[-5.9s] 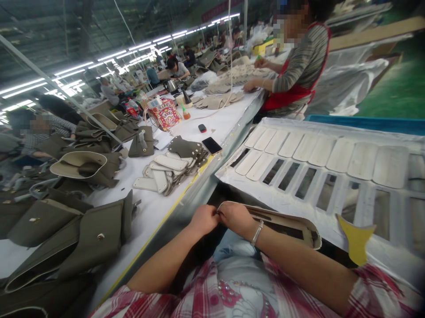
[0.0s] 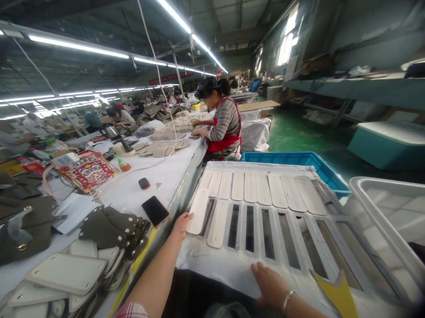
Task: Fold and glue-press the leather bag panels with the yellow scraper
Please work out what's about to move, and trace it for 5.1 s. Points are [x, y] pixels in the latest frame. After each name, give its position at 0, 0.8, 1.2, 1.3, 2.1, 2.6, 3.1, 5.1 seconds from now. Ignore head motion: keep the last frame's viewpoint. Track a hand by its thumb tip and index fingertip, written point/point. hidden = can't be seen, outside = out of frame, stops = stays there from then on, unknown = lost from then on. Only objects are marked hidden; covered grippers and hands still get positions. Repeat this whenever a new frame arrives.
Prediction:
olive leather bag body: [227, 313] [227, 313] [227, 313] [227, 313] [227, 313] [227, 313] outside [232, 317]
cream base panel with olive divider: [198, 210] [228, 208] [284, 232] [316, 263] outside outside outside outside
left hand: [199, 212]/[195, 218] [221, 242]/[224, 236] unknown
right hand: [264, 303]/[251, 267] [270, 261]/[254, 234] unknown

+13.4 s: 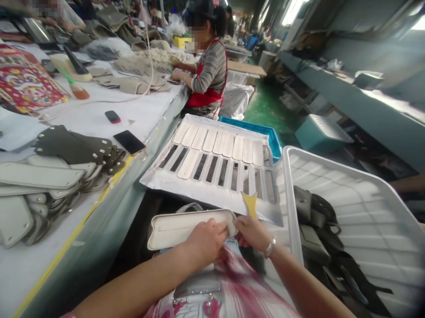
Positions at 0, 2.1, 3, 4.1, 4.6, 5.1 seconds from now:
olive leather bag body: [193, 246] [196, 244] [201, 214] [209, 217] [199, 214] [193, 214]
cream base panel with olive divider: [191, 229] [195, 227] [197, 228] [204, 234] [196, 231] [193, 231]
left hand: [232, 254]/[231, 234] [155, 230]/[147, 233] [204, 214]/[216, 209] [208, 223]/[219, 213] [191, 219]/[204, 214] [179, 223]/[193, 215]

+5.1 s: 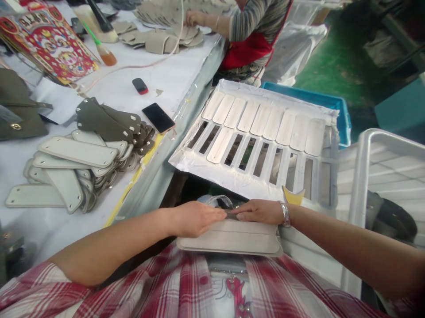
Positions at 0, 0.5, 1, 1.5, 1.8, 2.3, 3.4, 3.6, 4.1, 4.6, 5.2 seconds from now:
olive leather bag body: [229, 216] [219, 215] [218, 214] [230, 212] [232, 219] [233, 219] [232, 214] [231, 211] [231, 211] [228, 211] [226, 206]
cream base panel with olive divider: [229, 238] [225, 237] [221, 233] [233, 234] [233, 236] [231, 237] [229, 232] [228, 231] [230, 228] [227, 228] [225, 222]
left hand: [212, 224]/[228, 217] [194, 221]/[208, 219] [183, 222]/[193, 219] [196, 227]/[202, 217] [252, 272]/[252, 248] [264, 263]/[258, 265] [261, 247]/[260, 249] [261, 245]/[260, 243] [239, 241]/[234, 243] [236, 245]/[232, 245] [222, 239]/[221, 234]
right hand: [238, 219]/[226, 216] [213, 217]/[204, 216] [189, 216]/[187, 219] [245, 215]/[232, 211] [282, 237]/[273, 221] [285, 262]/[281, 260] [271, 243]/[264, 259] [267, 241]/[261, 257] [253, 236]/[248, 251] [249, 241]/[242, 250] [235, 233]/[230, 244]

